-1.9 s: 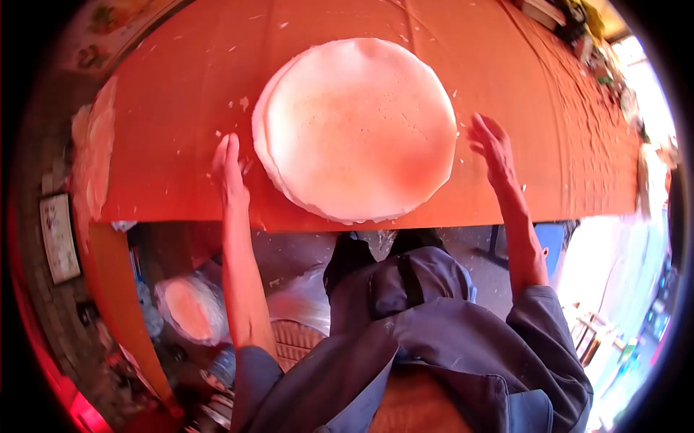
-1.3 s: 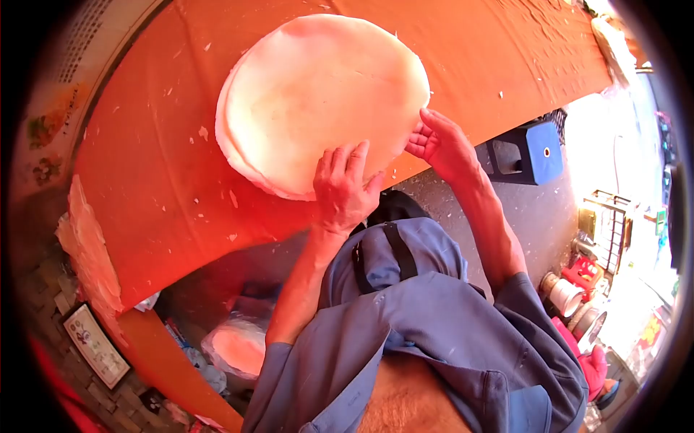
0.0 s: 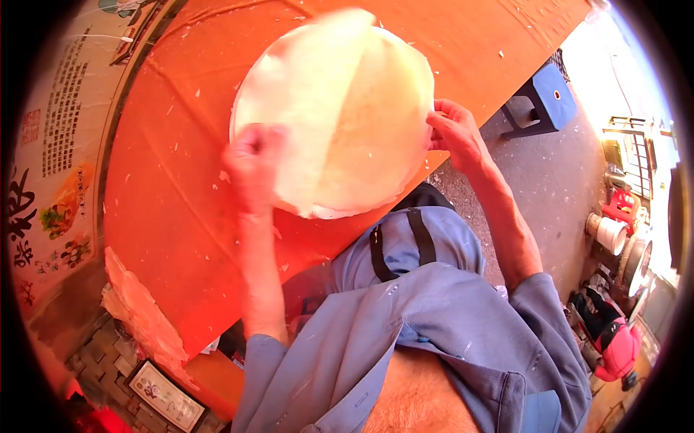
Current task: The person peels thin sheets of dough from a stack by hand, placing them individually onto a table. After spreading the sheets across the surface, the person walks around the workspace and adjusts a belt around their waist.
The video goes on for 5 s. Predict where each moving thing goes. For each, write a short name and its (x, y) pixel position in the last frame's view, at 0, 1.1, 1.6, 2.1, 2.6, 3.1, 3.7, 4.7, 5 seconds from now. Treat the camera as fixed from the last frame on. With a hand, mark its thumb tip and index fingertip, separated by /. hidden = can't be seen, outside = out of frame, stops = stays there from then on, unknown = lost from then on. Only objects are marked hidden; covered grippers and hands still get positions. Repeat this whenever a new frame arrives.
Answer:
thin round dough sheet: (309, 108) (186, 170) stops
thin round dough sheet: (382, 130) (304, 106) (186, 236) (192, 244) stops
thin round dough sheet: hidden hidden (320, 124) (317, 117) (323, 115) (315, 111) (133, 152) (150, 152) (150, 152)
left hand: (279, 128)/(276, 144) (270, 135)/(273, 138) (184, 277)/(177, 279) (377, 154)/(361, 132) (371, 151)/(367, 136) (343, 130)/(342, 124) (107, 206)/(104, 205) (380, 145)/(370, 122) (351, 135)/(352, 115)
right hand: (424, 111)/(419, 111) (417, 124)/(416, 125) (434, 107)/(411, 112) (380, 111)/(380, 102) (399, 113)/(398, 110) (404, 127)/(412, 122) (423, 119)/(411, 122) (390, 113)/(386, 111) (386, 111)/(379, 109)

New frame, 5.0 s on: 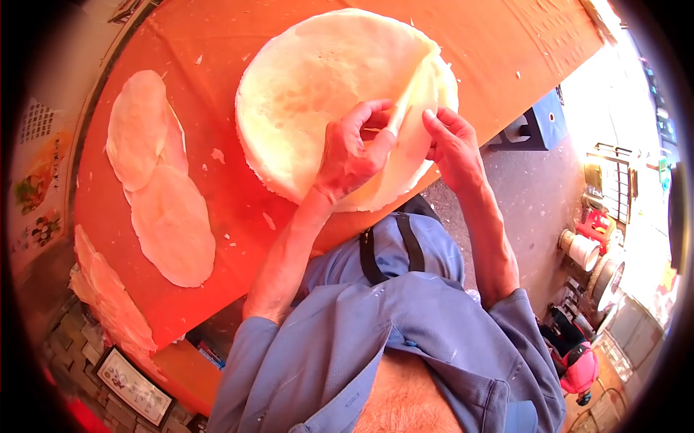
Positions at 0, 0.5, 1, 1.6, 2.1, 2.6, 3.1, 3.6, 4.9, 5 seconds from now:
thin round dough sheet: (338, 106) (322, 104) (110, 211) (122, 233) stops
thin round dough sheet: hidden hidden (337, 113) (288, 79) (151, 197) (159, 197) stops
thin round dough sheet: hidden hidden hidden hidden (343, 112) (346, 105) (345, 105) (341, 102) (140, 74) (140, 74)
left hand: (390, 129)/(389, 108) (303, 103)/(298, 81) (127, 245)/(118, 243) (255, 92)/(257, 80) (156, 231)/(147, 226) (418, 138)/(410, 112) (417, 137)/(410, 115) (400, 126)/(400, 109) (376, 109)/(381, 104) (377, 115)/(383, 106)
right hand: (427, 112)/(415, 108) (427, 141)/(432, 131) (426, 151)/(429, 140) (402, 146)/(409, 122) (457, 133)/(447, 131) (433, 128)/(430, 120) (438, 122)/(428, 115) (428, 126)/(429, 110) (393, 134)/(400, 118) (408, 132)/(410, 118)

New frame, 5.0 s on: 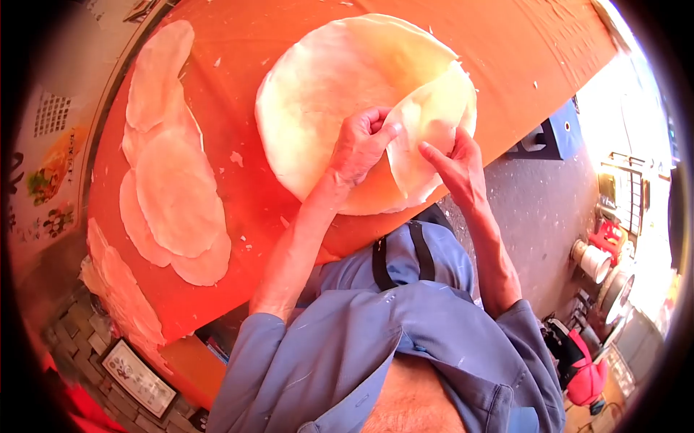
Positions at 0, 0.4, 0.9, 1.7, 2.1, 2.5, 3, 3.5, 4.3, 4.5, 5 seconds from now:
thin round dough sheet: (367, 108) (358, 101) (189, 161) (200, 174) stops
thin round dough sheet: hidden hidden (366, 115) (367, 114) (351, 108) (135, 125) (112, 176) stops
thin round dough sheet: hidden hidden hidden hidden hidden (359, 117) (349, 111) (364, 114) (357, 110) (320, 71) (103, 114)
left hand: (396, 125)/(402, 117) (425, 129)/(412, 106) (117, 193)/(114, 179) (421, 152)/(418, 128) (397, 139)/(404, 122) (71, 183)/(71, 172) (363, 138)/(356, 131) (413, 146)/(417, 141) (407, 128)/(404, 117) (306, 82)/(301, 62) (82, 173)/(85, 174)
right hand: (426, 143)/(429, 129) (408, 150)/(411, 119) (463, 152)/(472, 136) (460, 124)/(445, 128) (443, 141)/(449, 127) (455, 143)/(458, 134) (412, 135)/(411, 120) (459, 144)/(464, 137) (437, 144)/(441, 155) (444, 151)/(440, 149) (442, 154)/(441, 148)

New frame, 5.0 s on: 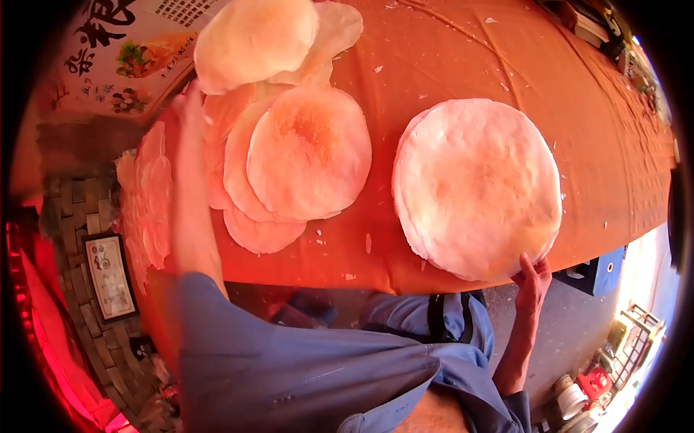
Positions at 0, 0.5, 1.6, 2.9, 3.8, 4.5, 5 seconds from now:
thin round dough sheet: (256, 41) (299, 56) hidden hidden hidden hidden hidden
thin round dough sheet: (479, 187) (482, 182) (325, 30) (353, 70) stops
thin round dough sheet: hidden hidden (482, 189) (494, 196) (287, 158) (252, 237) (252, 237)
left hand: (202, 78)/(203, 80) (513, 208)/(515, 211) (242, 22)/(243, 15) (532, 255)/(534, 222) (224, 222)/(214, 197) (478, 245)/(473, 219) (534, 240)/(528, 225)
right hand: (526, 253)/(524, 247) (502, 231)/(513, 215) (518, 251)/(534, 240) (552, 238)/(548, 234) (541, 242)/(546, 229) (546, 232)/(540, 227) (545, 237)/(536, 233)

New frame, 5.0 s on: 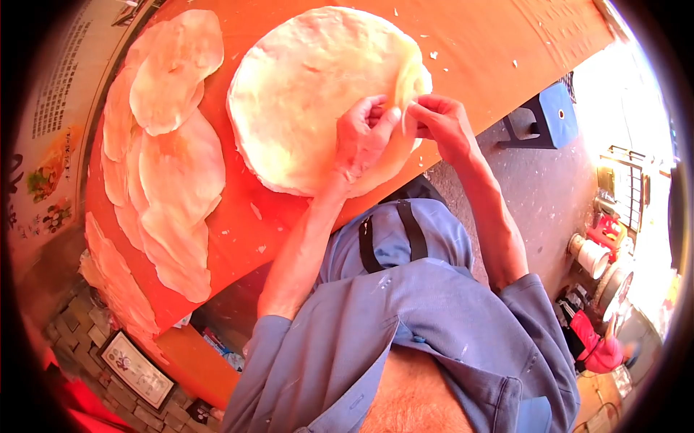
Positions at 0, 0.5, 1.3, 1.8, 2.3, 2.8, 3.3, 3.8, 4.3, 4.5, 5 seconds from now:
thin round dough sheet: (329, 100) (329, 97) (167, 166) (203, 203) stops
thin round dough sheet: hidden hidden (331, 104) (326, 104) (329, 99) (328, 101) (313, 94) (207, 145) (156, 7) (184, 14) (184, 14)
thin round dough sheet: hidden hidden hidden hidden hidden hidden hidden (313, 87) (313, 87) (313, 87) (322, 75)
left hand: (398, 114)/(388, 103) (402, 105)/(391, 99) (106, 209)/(106, 188) (219, 215)/(211, 208) (337, 94)/(344, 85) (345, 101)/(352, 98) (323, 92)/(314, 84) (114, 155)/(119, 132) (72, 63)/(77, 56) (169, 87)/(175, 83) (352, 133)/(347, 99)
right hand: (411, 104)/(404, 106) (400, 100)/(393, 107) (419, 110)/(417, 111) (403, 113)/(400, 107) (425, 103)/(434, 90) (415, 93)/(418, 85) (323, 135)/(315, 124) (444, 100)/(447, 90) (425, 83)/(428, 79) (425, 80)/(427, 80) (430, 64)/(425, 73)

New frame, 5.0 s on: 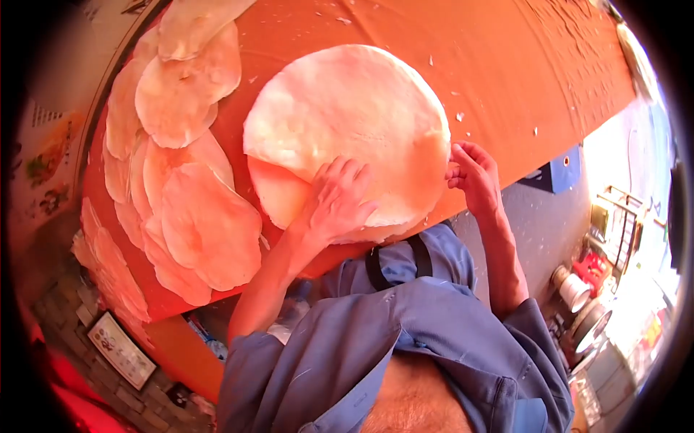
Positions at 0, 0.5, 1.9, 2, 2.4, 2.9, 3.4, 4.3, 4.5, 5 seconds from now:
thin round dough sheet: (349, 135) (355, 145) (177, 135) (130, 130) (183, 50) (223, 70) (233, 57) (78, 125) (74, 169) (129, 201)
left hand: (371, 202)/(371, 168) (425, 168)/(410, 144) (87, 121)/(114, 82) unknown
right hand: (458, 144)/(450, 146) (429, 149)/(430, 146) (434, 161)/(432, 161) (433, 162)/(432, 162) (434, 161)/(432, 162) (430, 147)/(421, 159) (441, 154)/(438, 164) (398, 99)/(391, 109) (263, 101)/(252, 130) (314, 57)/(320, 13)

